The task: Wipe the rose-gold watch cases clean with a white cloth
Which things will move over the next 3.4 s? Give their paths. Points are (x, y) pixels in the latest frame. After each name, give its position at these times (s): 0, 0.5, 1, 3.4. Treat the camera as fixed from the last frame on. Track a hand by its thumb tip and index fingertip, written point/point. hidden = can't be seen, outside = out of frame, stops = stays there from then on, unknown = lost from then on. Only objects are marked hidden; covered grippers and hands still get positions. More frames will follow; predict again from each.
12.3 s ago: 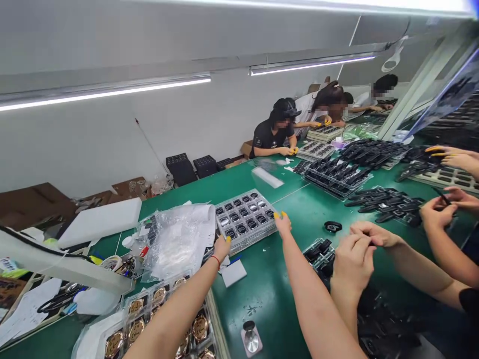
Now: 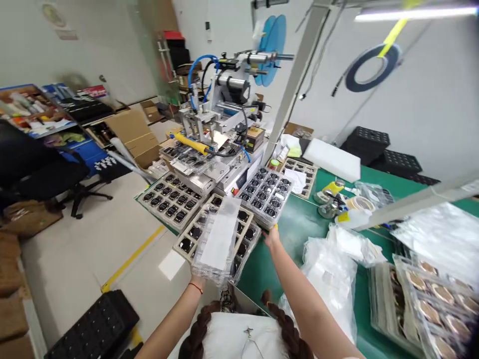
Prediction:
crumpled clear plastic bag with white sheets: (442, 239) (442, 239) (442, 239) outside

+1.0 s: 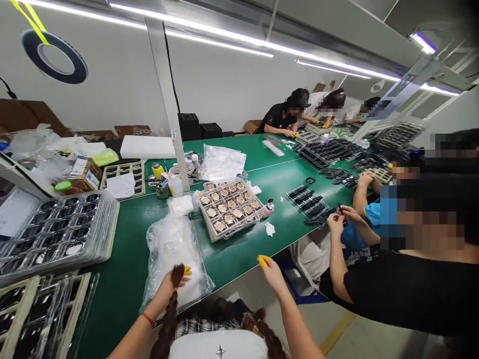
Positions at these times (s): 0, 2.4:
crumpled clear plastic bag with white sheets: (222, 163) (235, 171)
left hand: (187, 257)/(190, 258) (211, 164)/(208, 165)
right hand: (257, 258)/(256, 258) (264, 161)/(260, 158)

